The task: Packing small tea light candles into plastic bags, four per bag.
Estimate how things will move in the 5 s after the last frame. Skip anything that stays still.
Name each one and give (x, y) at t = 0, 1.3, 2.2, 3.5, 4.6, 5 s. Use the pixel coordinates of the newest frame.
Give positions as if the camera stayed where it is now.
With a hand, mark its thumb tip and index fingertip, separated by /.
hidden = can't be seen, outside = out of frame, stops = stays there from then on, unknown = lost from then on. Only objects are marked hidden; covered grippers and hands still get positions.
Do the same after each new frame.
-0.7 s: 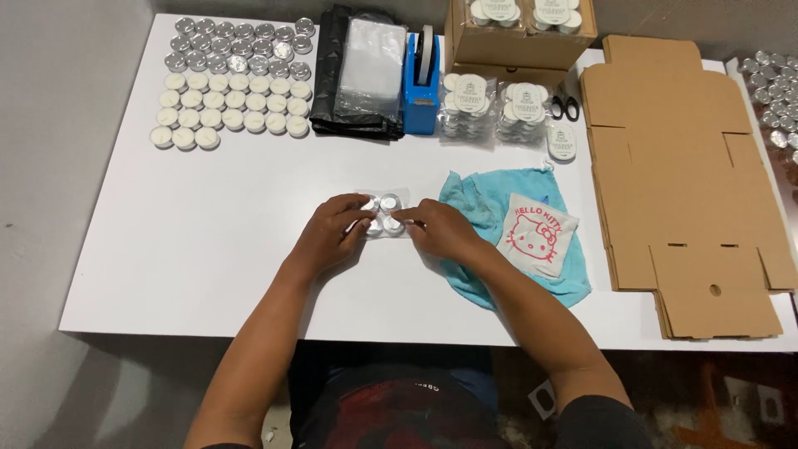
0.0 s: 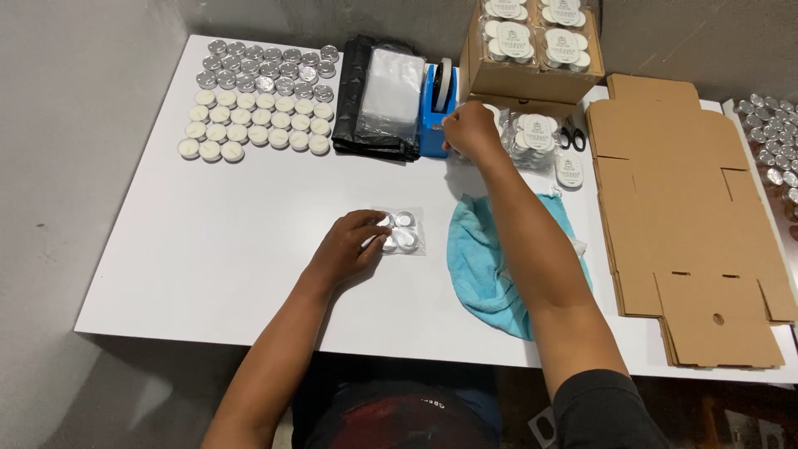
clear plastic bag of four tea lights: (398, 232) (396, 232) (395, 231) (396, 230) (403, 219) (411, 213)
left hand: (384, 236)/(389, 232) (382, 237)/(387, 233) (383, 236)/(387, 232) (382, 236)/(388, 231) (393, 233)/(390, 214) (399, 209)/(395, 203)
right hand: (449, 124)/(441, 134) (439, 131)/(441, 139) (441, 139)/(435, 146) (403, 226)/(401, 202) (423, 221)/(417, 213) (422, 217)/(420, 202)

